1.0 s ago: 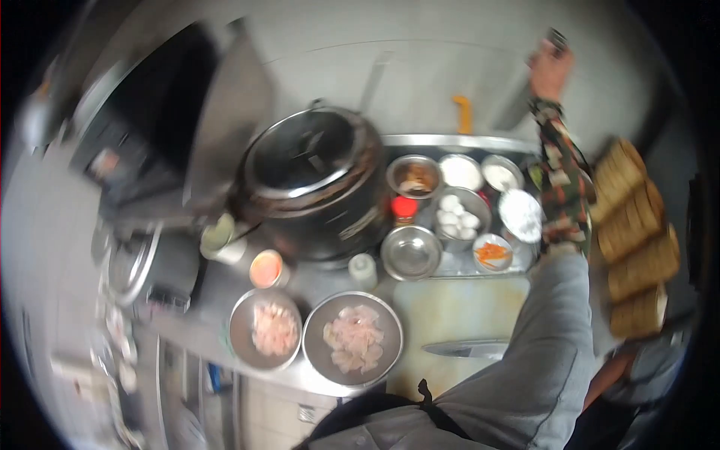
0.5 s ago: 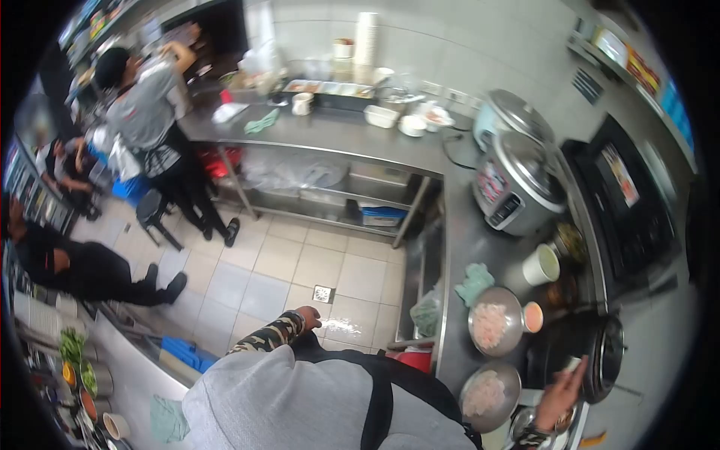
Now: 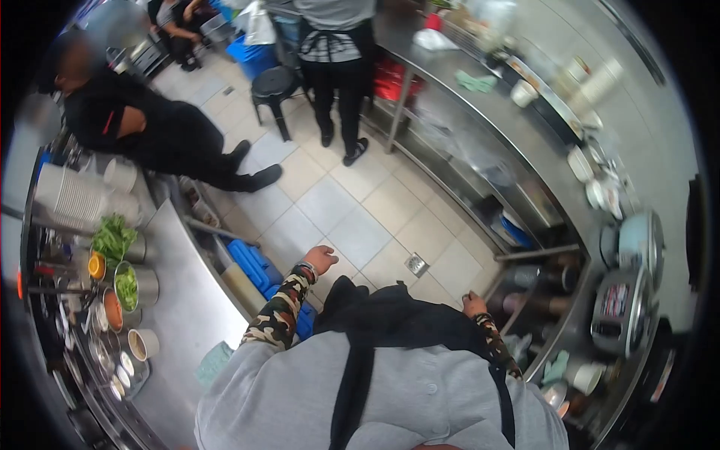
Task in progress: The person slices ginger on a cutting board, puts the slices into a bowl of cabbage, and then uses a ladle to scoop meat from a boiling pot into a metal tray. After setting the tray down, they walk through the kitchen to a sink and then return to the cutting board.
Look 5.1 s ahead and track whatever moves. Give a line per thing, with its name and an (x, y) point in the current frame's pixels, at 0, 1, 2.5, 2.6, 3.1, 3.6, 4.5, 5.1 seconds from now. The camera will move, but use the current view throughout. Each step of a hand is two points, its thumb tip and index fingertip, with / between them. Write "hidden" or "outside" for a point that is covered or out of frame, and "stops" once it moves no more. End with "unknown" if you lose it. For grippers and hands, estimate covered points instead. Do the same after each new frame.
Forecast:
steel cleaver with metal handle: hidden hidden hidden hidden hidden (131, 42) (103, 63) (86, 90)
left hand: (337, 259)/(330, 252) (234, 173)/(236, 173) (156, 76)/(157, 78) (151, 65)/(152, 67) (142, 47)/(144, 49) (129, 40)/(128, 43) (104, 67)/(102, 69) (88, 91)/(86, 94)
right hand: (465, 298)/(470, 293) (384, 149)/(383, 148) (218, 47)/(220, 47) (213, 46)/(215, 46) (170, 41)/(171, 42) (119, 49)/(117, 50) (105, 58)/(104, 60) (85, 89)/(85, 90)

